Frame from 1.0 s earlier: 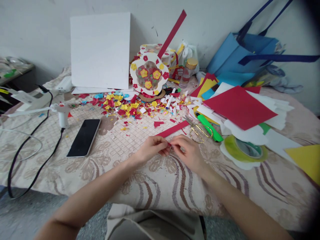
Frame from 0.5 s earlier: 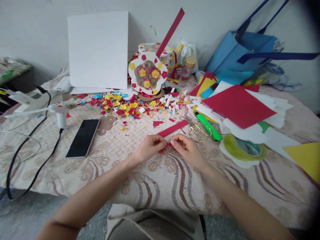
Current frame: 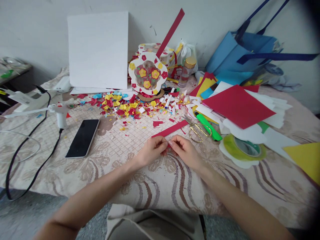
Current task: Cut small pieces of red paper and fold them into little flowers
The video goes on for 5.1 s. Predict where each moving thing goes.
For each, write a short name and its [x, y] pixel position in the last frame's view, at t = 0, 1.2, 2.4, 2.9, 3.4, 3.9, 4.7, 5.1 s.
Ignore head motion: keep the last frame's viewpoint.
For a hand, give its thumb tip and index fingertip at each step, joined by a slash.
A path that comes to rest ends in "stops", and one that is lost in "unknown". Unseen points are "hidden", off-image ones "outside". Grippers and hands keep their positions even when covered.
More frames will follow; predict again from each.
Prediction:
small red paper piece: [167, 142] [159, 165] [167, 144] [168, 144] [170, 143] [167, 142] stops
left hand: [169, 143]/[167, 149] [165, 136]/[162, 138] [170, 148]/[169, 149] [170, 146]/[168, 148] [170, 148]/[168, 144] [168, 146]/[166, 146] [167, 142]/[165, 142] [168, 142]/[165, 143]
right hand: [170, 143]/[173, 148] [159, 169]/[161, 167] [171, 145]/[168, 142] [171, 144]/[171, 144] [172, 142]/[172, 144] [169, 145]/[168, 141] [173, 146]/[163, 146] [172, 146]/[165, 146]

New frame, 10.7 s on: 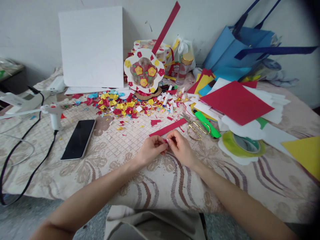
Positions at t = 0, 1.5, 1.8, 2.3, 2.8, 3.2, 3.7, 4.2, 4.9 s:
left hand: [169, 145]/[166, 145] [168, 147]/[166, 148] [166, 145]/[165, 146] [164, 139]/[162, 142] [167, 142]/[164, 145] stops

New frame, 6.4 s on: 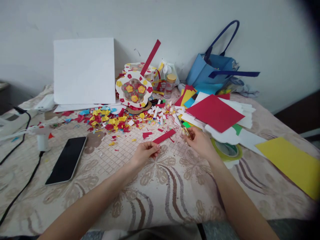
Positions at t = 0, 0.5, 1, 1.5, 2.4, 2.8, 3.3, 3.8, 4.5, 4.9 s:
small red paper piece: [158, 147] [158, 149] [159, 151] [160, 152] [152, 144] [152, 144] [152, 145] stops
gold-handled scissors: [186, 131] [169, 141] [169, 141] [168, 144] [159, 154] [159, 154] [161, 154] [160, 153] [162, 154] [165, 154]
left hand: [162, 146]/[159, 150] [158, 149]/[157, 149] [161, 151]/[158, 154] [162, 154]/[158, 156] [153, 145]/[152, 146] [153, 145]/[152, 146] [153, 145]/[152, 146] stops
right hand: [183, 136]/[185, 134] [159, 150]/[161, 151] [160, 150]/[162, 152] [160, 151]/[162, 154] [157, 161]/[166, 166] [157, 160]/[167, 165] [160, 160]/[167, 167] [163, 157]/[171, 168] [162, 159]/[174, 165] [164, 160]/[174, 165]

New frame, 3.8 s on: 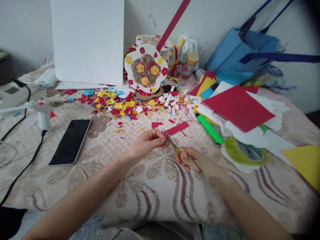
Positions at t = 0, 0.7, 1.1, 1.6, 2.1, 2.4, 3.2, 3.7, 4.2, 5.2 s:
small red paper piece: [166, 139] [166, 139] [167, 140] [167, 139] [168, 143] [170, 142] [167, 142] [168, 141] [168, 144] [169, 146]
gold-handled scissors: [177, 149] [178, 150] [180, 149] [181, 147] [181, 142] [187, 135] [191, 144] [186, 151] [186, 153] [187, 155]
left hand: [168, 139]/[164, 140] [168, 140]/[164, 141] [168, 140]/[164, 141] [168, 139]/[164, 140] [171, 142]/[167, 144] [171, 144]/[167, 145] [171, 142]/[167, 145] [171, 143]/[167, 143] [171, 145]/[168, 145] [171, 148]/[169, 148]
right hand: [178, 153]/[185, 166] [176, 154]/[188, 163] [176, 155]/[187, 162] [181, 151]/[185, 161] [178, 148]/[182, 155] [175, 145]/[172, 141] [186, 152]/[186, 152] [182, 160]/[196, 162] [181, 160]/[197, 163] [184, 162]/[198, 164]

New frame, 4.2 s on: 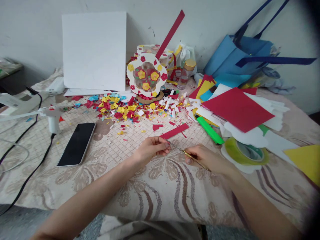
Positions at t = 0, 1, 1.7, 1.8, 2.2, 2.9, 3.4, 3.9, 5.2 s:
small red paper piece: [169, 145] [169, 147] [169, 148] [169, 147] [167, 142] [165, 144] [165, 146] [162, 144] [162, 137]
left hand: [171, 145]/[168, 146] [171, 148]/[169, 149] [171, 149]/[169, 151] [171, 149]/[169, 151] [168, 144]/[167, 142] [165, 141]/[164, 142] [167, 144]/[165, 146] [164, 142]/[162, 144] [161, 137]/[161, 136]
right hand: [181, 160]/[196, 163] [184, 162]/[198, 164] [184, 161]/[198, 164] [183, 160]/[198, 164] [185, 158]/[193, 160] [181, 164]/[197, 166] [181, 166]/[196, 168] [176, 161]/[188, 165] [178, 160]/[189, 166]

